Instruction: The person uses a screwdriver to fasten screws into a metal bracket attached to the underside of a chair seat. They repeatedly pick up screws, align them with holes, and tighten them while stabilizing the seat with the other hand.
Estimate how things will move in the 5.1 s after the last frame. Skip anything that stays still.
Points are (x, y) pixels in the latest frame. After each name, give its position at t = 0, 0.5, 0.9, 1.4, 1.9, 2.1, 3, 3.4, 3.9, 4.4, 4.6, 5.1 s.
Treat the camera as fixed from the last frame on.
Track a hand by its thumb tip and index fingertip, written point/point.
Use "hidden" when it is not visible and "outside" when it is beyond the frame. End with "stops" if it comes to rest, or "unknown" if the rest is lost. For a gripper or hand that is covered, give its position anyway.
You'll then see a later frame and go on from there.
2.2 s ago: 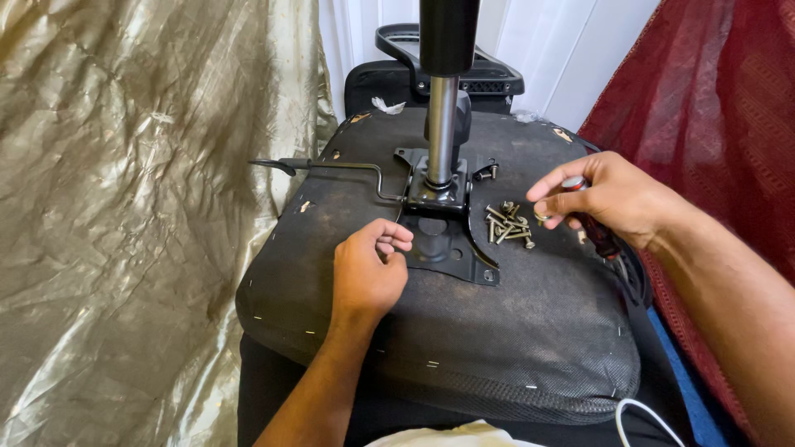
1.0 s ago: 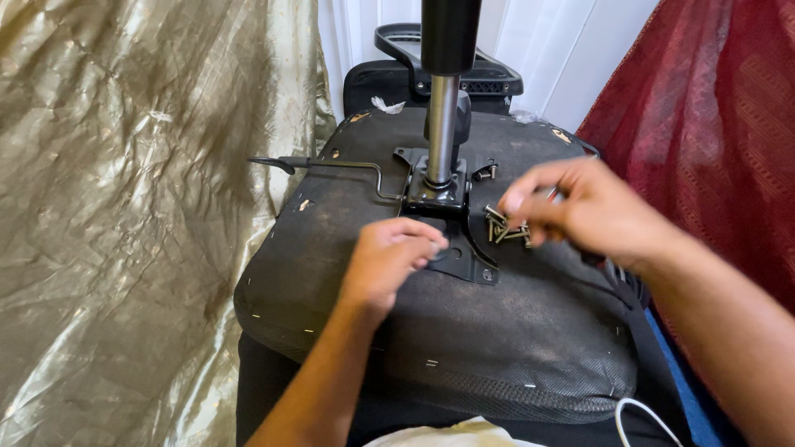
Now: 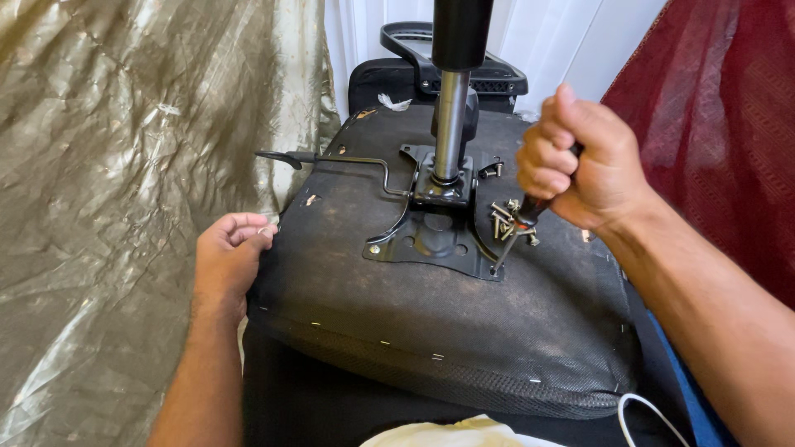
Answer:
black and red screwdriver: (533, 207) (531, 212) (532, 207) (517, 215) (572, 188) (617, 161) (604, 174) (600, 177) (562, 205) (537, 207) (539, 204) (525, 233)
silver screw with washer: (272, 228) (271, 229) (271, 230) (268, 231) (404, 211) (482, 228) (494, 260) (495, 263) (470, 231) (417, 229) (308, 219) (290, 214)
left hand: (269, 236)/(265, 220) (265, 234)/(258, 218) (263, 237)/(260, 221) (264, 236)/(261, 223) (404, 213)/(405, 205) (481, 232)/(488, 219) (489, 256)/(500, 246) (490, 256)/(502, 250) (466, 230)/(473, 217) (412, 228)/(417, 215) (303, 218)/(304, 205) (282, 222)/(282, 207)
right hand: (568, 90)/(572, 142) (541, 123)/(555, 159) (546, 109)/(556, 147) (515, 118)/(524, 162) (634, 88)/(635, 131) (719, 47)/(709, 109) (681, 63)/(676, 120) (662, 67)/(667, 117) (600, 118)/(606, 151) (572, 102)/(565, 153) (571, 105)/(567, 148) (516, 194)/(520, 245)

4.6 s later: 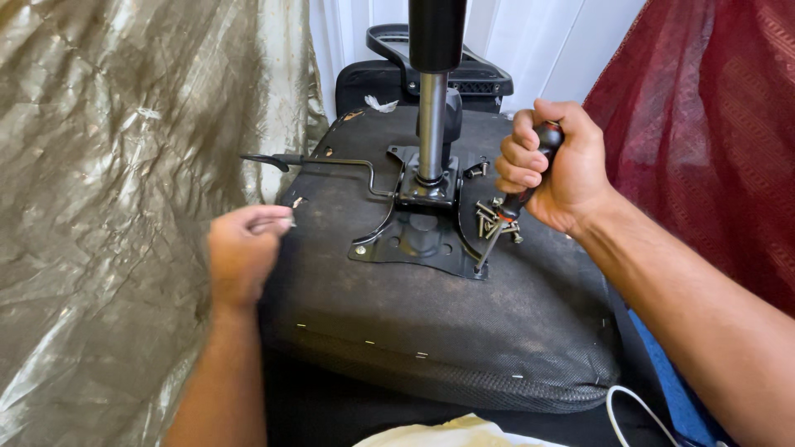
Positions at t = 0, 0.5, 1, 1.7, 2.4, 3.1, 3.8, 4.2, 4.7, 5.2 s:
black and red screwdriver: (515, 200) (497, 230) (538, 194) (557, 185) (553, 186) (549, 187) (524, 181) (528, 182) (524, 186) (513, 190)
silver screw with washer: (289, 223) (272, 219) (305, 221) (472, 262) (477, 261) (476, 264) (480, 262) (477, 264) (479, 261) hidden
left hand: (285, 222)/(286, 210) (263, 227)/(264, 212) (305, 220)/(300, 204) (468, 260)/(475, 254) (474, 254)/(482, 249) (474, 263)/(478, 252) (501, 265)/(480, 257) (500, 267)/(490, 253) (503, 269)/(490, 253) (492, 259)/(496, 250)
right hand: (542, 101)/(540, 143) (486, 191)/(494, 242) (581, 99)/(573, 138) (612, 76)/(596, 126) (605, 77)/(591, 127) (612, 82)/(598, 131) (590, 79)/(549, 109) (566, 146)/(566, 114) (535, 165)/(529, 113) (527, 155)/(512, 93)

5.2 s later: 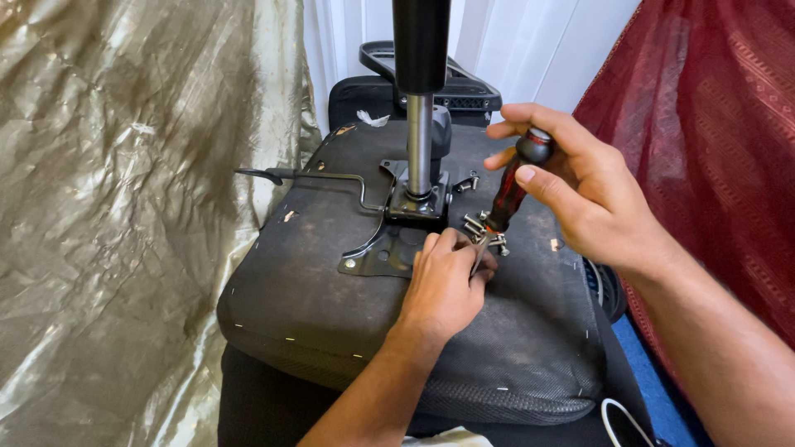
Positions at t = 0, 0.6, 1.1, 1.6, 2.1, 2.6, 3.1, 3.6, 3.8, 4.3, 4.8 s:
black and red screwdriver: (506, 207) (509, 208) (509, 212) (518, 207) (518, 220) (522, 213) stops
left hand: (486, 273)/(491, 264) (488, 277)/(484, 251) stops
right hand: (519, 174)/(505, 114) (529, 184)/(513, 123) (526, 195)/(509, 143) (536, 179)/(520, 131) (525, 192)/(527, 152) (523, 192)/(527, 141) (533, 191)/(527, 135) (546, 188)/(535, 125) (536, 186)/(539, 133) (537, 186)/(534, 133) (544, 190)/(537, 129)

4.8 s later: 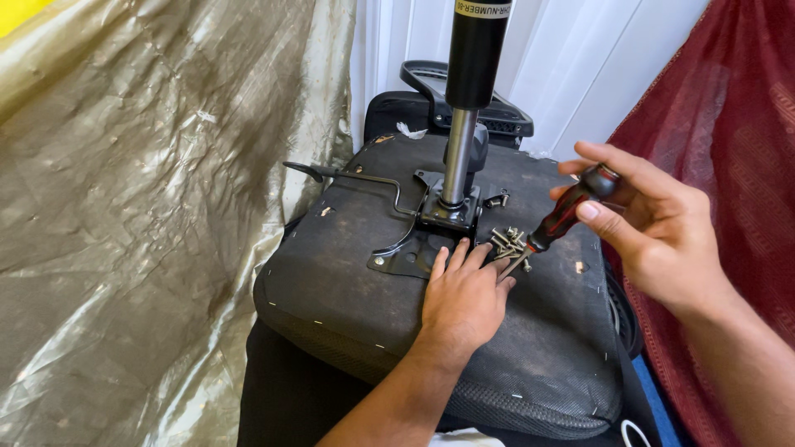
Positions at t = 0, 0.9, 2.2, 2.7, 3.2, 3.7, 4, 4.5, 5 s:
right hand: (584, 208)/(582, 151) (571, 206)/(579, 164) (575, 209)/(579, 150) (566, 211)/(572, 155) (565, 213)/(568, 157) (576, 212)/(569, 147) (562, 209)/(569, 156) (558, 216)/(568, 158) (567, 218)/(573, 155)

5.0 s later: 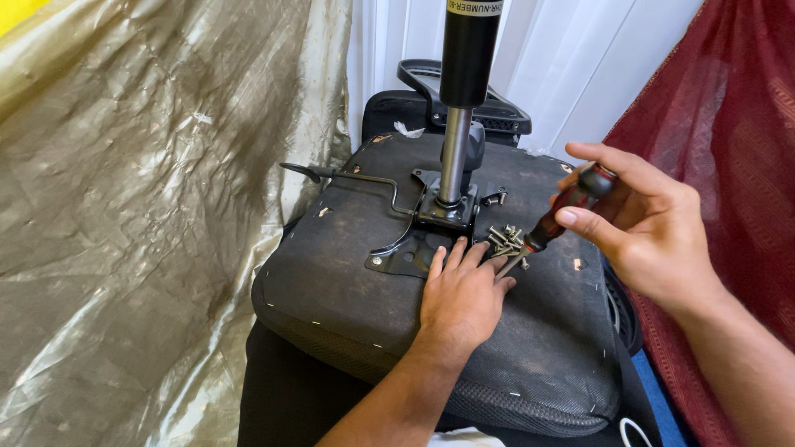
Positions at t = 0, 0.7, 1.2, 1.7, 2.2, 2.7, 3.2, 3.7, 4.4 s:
black and red screwdriver: (549, 226) (549, 230) (549, 227) (547, 228) (551, 230) (548, 235) (575, 212) (559, 225) (560, 223)
left hand: (511, 280)/(504, 256) (511, 282)/(503, 256) (513, 284)/(504, 254) (513, 289)/(500, 262) (500, 300)/(490, 275) (490, 296)/(483, 283) (493, 293)/(487, 280) (490, 292)/(490, 278) (490, 288)/(489, 273)
right hand: (562, 215)/(568, 152) (559, 218)/(567, 155) (561, 216)/(565, 154) (562, 215)/(564, 150) (571, 223)/(568, 156) (563, 231)/(557, 169) (593, 195)/(603, 140) (575, 212)/(579, 157) (579, 207)/(582, 155)

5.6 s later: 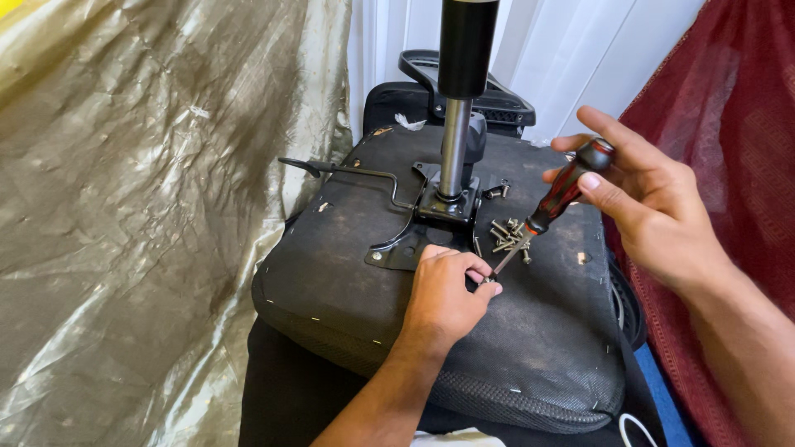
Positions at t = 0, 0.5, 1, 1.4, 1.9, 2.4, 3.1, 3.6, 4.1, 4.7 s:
right hand: (584, 180)/(581, 116) (570, 180)/(571, 127) (571, 189)/(568, 133) (569, 192)/(569, 143) (569, 196)/(570, 144) (556, 192)/(560, 139) (580, 181)/(582, 133) (569, 186)/(575, 145) (575, 196)/(572, 138) (590, 198)/(584, 140)

